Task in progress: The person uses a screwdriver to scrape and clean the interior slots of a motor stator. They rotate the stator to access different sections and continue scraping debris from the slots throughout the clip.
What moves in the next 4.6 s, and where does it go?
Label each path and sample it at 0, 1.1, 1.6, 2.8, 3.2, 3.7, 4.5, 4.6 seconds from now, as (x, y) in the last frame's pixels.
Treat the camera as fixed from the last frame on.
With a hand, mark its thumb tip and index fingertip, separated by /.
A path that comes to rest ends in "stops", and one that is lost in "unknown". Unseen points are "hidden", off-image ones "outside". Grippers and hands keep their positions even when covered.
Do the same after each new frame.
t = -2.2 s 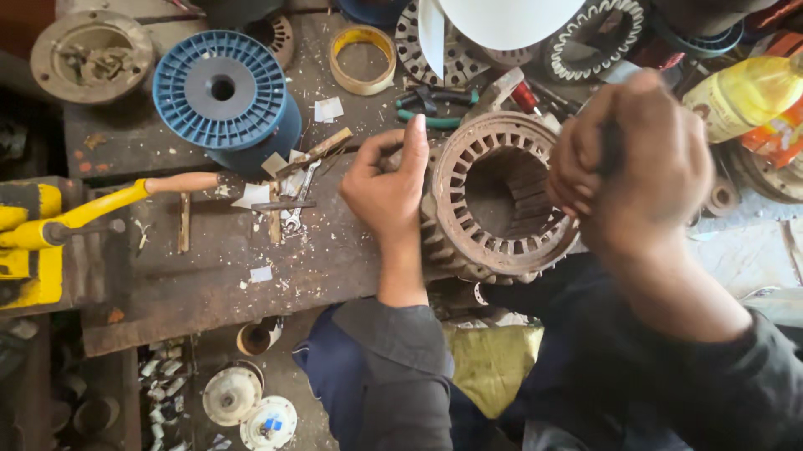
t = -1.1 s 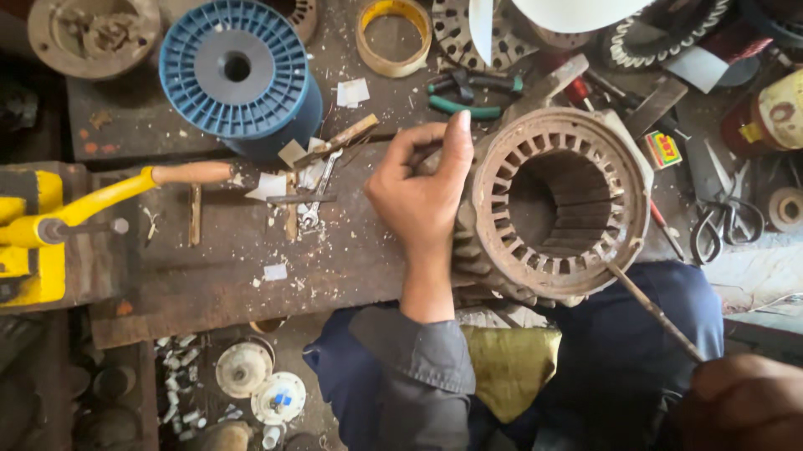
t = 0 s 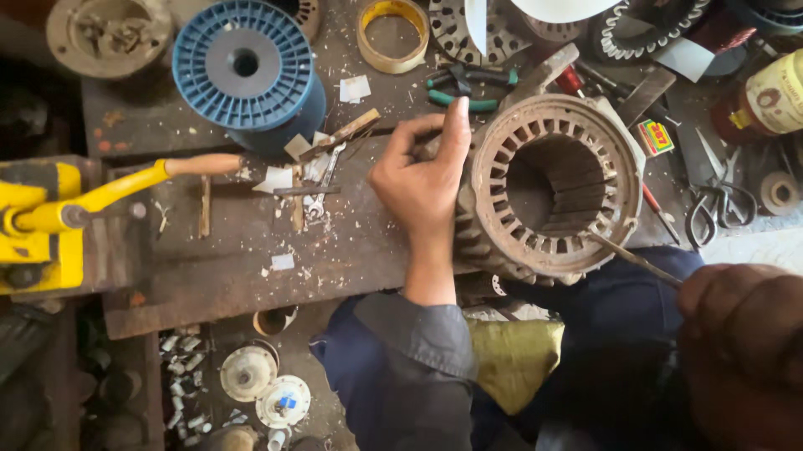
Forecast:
green-handled screwdriver: (662, 276) (575, 301) (575, 327) (613, 221) (616, 221) (698, 193) (670, 151) (671, 151)
slotted metal motor stator: (552, 188) (551, 192) (550, 193) (547, 187) (547, 182) (508, 185) (561, 178) (561, 178)
left hand: (460, 105)/(447, 119) (454, 111)/(442, 126) (452, 116)/(442, 126) (454, 108)/(439, 122) (457, 99)/(443, 113) (414, 104)/(407, 108) (581, 210)/(592, 185) (583, 208)/(593, 182)
right hand: (789, 387)/(765, 378) (525, 405)/(541, 397) (538, 421)/(541, 400) (790, 197)/(687, 230) (757, 141)/(690, 226) outside/(767, 183) outside/(726, 93) outside/(731, 96)

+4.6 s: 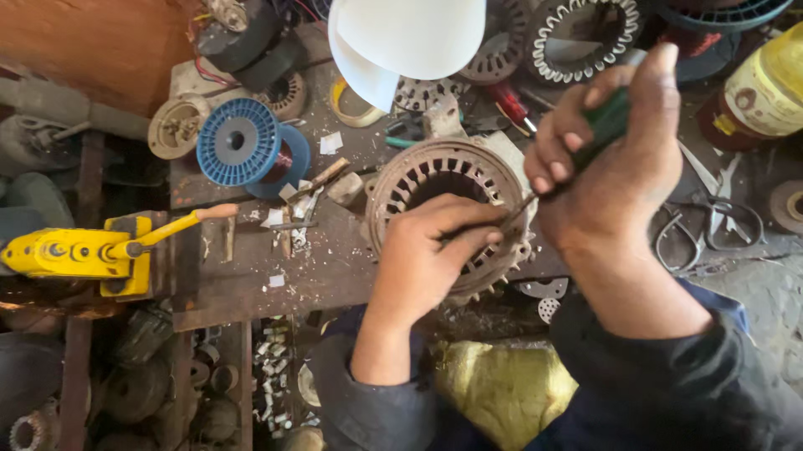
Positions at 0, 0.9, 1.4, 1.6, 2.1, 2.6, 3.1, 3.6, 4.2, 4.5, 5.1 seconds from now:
green-handled screwdriver: (555, 178) (556, 188) (484, 259) (515, 248) (499, 235) (527, 249) (544, 239) (538, 240) (546, 242) (530, 247) (537, 245)
left hand: (491, 235)/(498, 211) (495, 237)/(501, 218) (378, 223)/(379, 205) (365, 222)/(365, 203) (388, 216)/(394, 202) (500, 243)/(509, 229) (521, 260)/(519, 228) (509, 253)/(514, 225) (503, 254)/(518, 234) (511, 256)/(520, 231) (501, 258)/(520, 233)
right hand: (681, 67)/(602, 120) (681, 86)/(608, 139) (501, 212)/(492, 250) (571, 232)/(539, 251) (520, 215)/(511, 240) (602, 210)/(598, 242) (667, 221)/(660, 258) (645, 187)/(637, 221) (679, 184)/(656, 231) (638, 193)/(627, 224) (609, 198)/(627, 233)

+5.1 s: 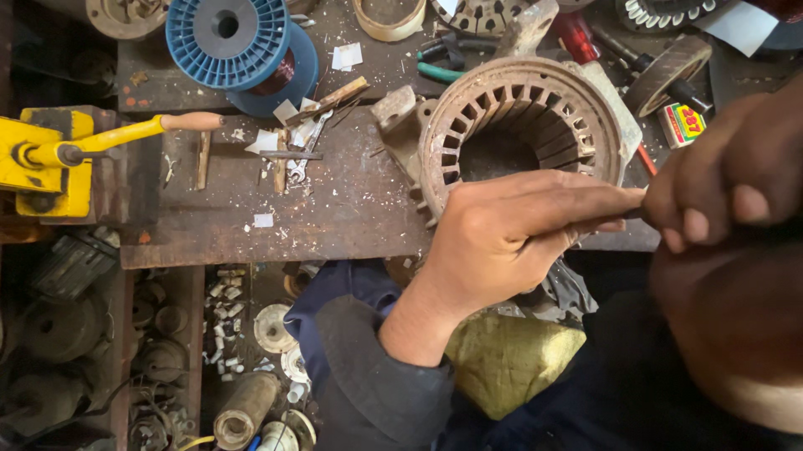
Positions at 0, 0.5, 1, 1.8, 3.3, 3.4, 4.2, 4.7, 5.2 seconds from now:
green-handled screwdriver: (640, 212) (631, 211) (569, 243) (636, 228) (690, 193) (678, 199) (625, 211) (582, 210) (614, 181)
left hand: (581, 223)/(629, 194) (590, 222)/(616, 196) (471, 175)/(495, 154) (579, 227)/(626, 210) (551, 210)/(605, 188) (550, 214)/(609, 188) (539, 206)/(592, 180) (476, 127)/(448, 78) (484, 124)/(453, 72)
right hand: (777, 162)/(763, 210) (778, 202)/(754, 234) (686, 169)/(616, 202) (796, 249)/(749, 279) outside outside/(802, 240) outside/(744, 222) (772, 143)/(671, 181) outside/(711, 183)

